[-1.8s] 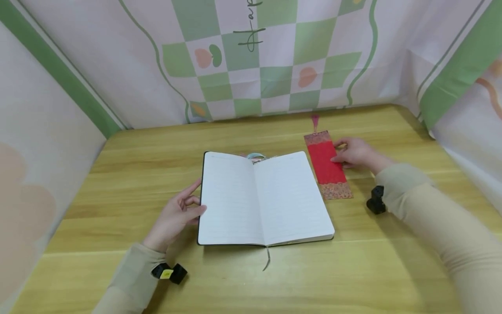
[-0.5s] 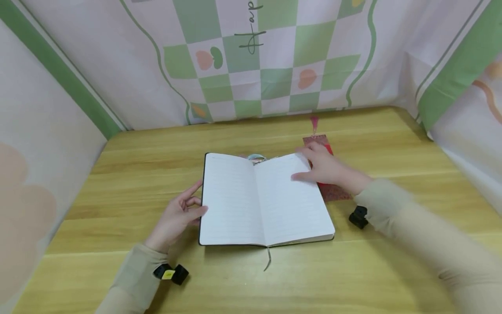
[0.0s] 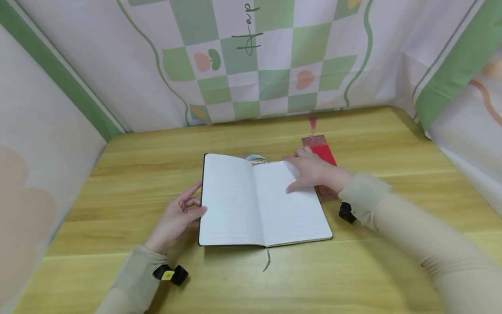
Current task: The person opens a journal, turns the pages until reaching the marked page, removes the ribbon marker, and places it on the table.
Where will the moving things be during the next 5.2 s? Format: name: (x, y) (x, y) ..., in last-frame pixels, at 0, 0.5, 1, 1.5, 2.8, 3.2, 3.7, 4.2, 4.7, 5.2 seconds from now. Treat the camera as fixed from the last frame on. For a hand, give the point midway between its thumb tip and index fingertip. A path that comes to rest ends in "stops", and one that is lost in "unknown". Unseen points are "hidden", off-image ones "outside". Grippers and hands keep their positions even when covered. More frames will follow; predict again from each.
right hand: (295, 175) (295, 175) (306, 173) (302, 172) (254, 216) (278, 210) (295, 184) (295, 178) stops

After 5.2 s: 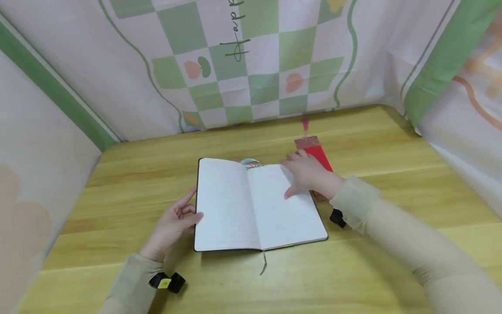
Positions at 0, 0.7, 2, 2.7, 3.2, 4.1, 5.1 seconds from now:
right hand: (292, 180) (302, 184) (254, 223) (257, 222) (280, 186) (286, 180) (288, 185)

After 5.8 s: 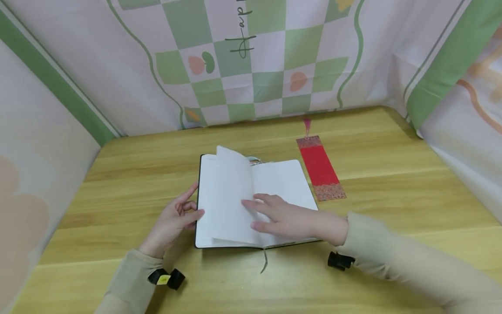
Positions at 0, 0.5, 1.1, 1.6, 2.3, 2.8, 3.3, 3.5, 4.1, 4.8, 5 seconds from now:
right hand: (258, 213) (252, 227) (252, 227) (279, 185) (287, 177) (289, 180) (292, 188) (288, 190) (266, 193) (247, 223) (246, 226)

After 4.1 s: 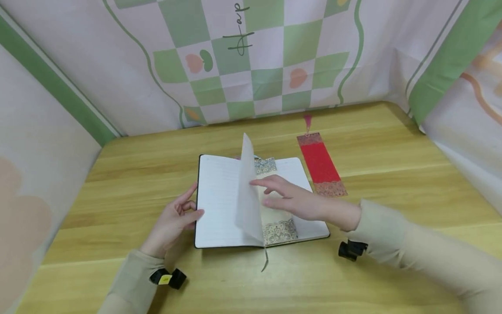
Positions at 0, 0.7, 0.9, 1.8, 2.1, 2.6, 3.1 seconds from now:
right hand: (266, 192) (247, 222) (246, 225) (287, 167) (292, 173) (286, 182) (287, 180)

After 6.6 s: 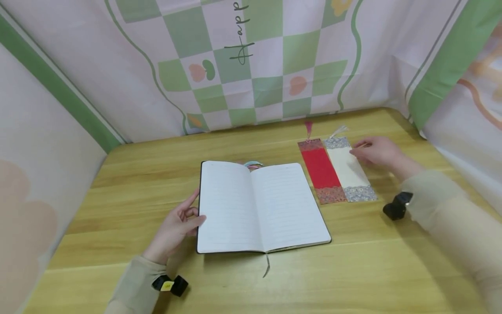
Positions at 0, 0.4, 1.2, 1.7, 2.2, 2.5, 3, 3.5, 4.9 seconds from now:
right hand: (361, 152) (327, 167) (289, 182) (290, 182) (290, 184) (293, 189) (295, 188) (272, 186) (263, 206)

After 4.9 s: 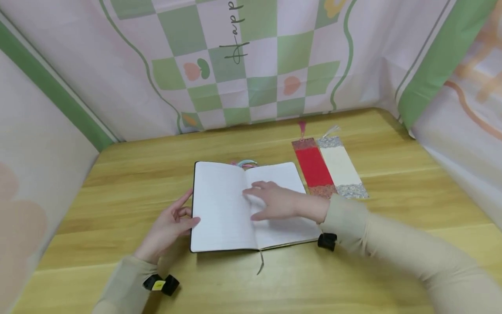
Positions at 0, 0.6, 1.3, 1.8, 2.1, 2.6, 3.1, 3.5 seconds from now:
right hand: (258, 204) (278, 182) (278, 181) (283, 181) (284, 181) (288, 170) (280, 179) (281, 180)

